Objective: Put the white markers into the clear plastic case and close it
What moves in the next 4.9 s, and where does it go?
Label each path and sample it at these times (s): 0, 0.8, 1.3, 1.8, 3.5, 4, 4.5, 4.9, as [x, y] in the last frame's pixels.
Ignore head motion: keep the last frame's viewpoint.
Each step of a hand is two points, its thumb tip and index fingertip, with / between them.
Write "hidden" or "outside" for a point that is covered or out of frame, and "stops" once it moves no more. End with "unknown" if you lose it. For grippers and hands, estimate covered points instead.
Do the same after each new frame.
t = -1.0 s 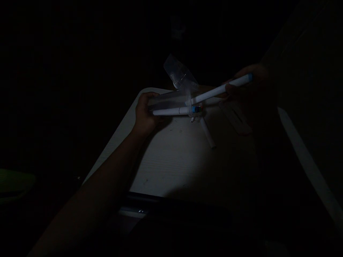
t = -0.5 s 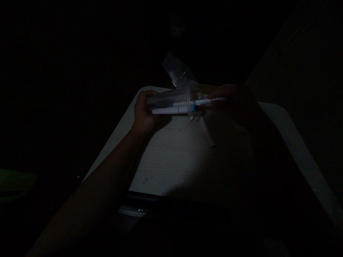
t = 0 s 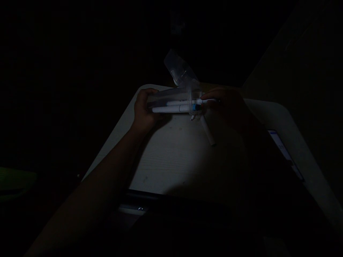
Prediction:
white marker with light blue ends: [193, 102] [187, 102] [181, 103] [180, 101] [180, 102] [180, 101] hidden hidden
white marker with green ends: [207, 129] [207, 129] [207, 129] [207, 129] hidden [231, 87] [236, 80] [198, 98]
right hand: [203, 100]/[198, 100] [203, 102]/[201, 98] [205, 102]/[198, 101] [203, 118]/[204, 119] unknown

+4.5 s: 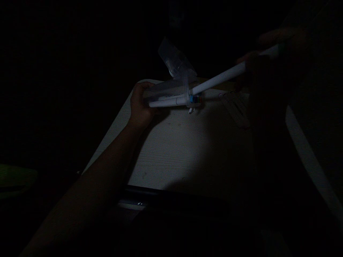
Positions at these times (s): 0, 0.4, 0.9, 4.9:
white marker with green ends: [236, 71] [196, 92] [186, 97] hidden
right hand: [253, 60]/[261, 43] [207, 87]/[206, 88] [199, 95]/[191, 94] [227, 66]/[234, 47]

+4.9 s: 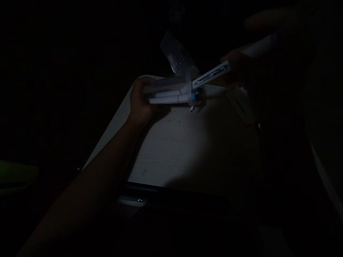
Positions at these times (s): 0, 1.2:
white marker with dark ends: [229, 66] [184, 93]
right hand: [231, 61]/[238, 40] [192, 90]/[188, 91]

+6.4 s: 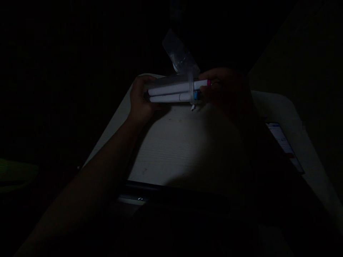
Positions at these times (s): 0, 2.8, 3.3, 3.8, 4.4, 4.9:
white marker with pink ends: [181, 88] [172, 87] [172, 88] [171, 89] [171, 91] [173, 92]
white marker with yellow ends: hidden [227, 98] [234, 83] [248, 54] [196, 78] [183, 83]
right hand: [199, 89]/[195, 80] [223, 90]/[223, 66] unknown

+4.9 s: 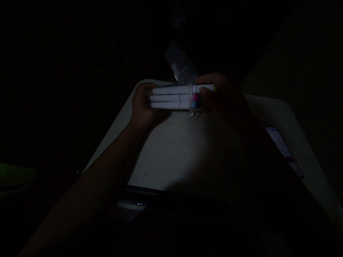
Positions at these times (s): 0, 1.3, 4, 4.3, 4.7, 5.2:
white marker with yellow ends: [184, 89] [175, 89] [175, 91] hidden hidden hidden
white marker with dark blue ends: hidden hidden hidden hidden [208, 82] [192, 89]

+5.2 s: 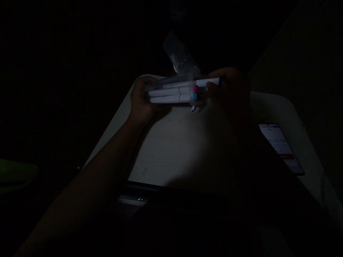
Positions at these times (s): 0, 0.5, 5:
white marker with dark blue ends: [192, 84] [182, 85] hidden
right hand: [209, 86]/[207, 77] [203, 85]/[199, 78] unknown

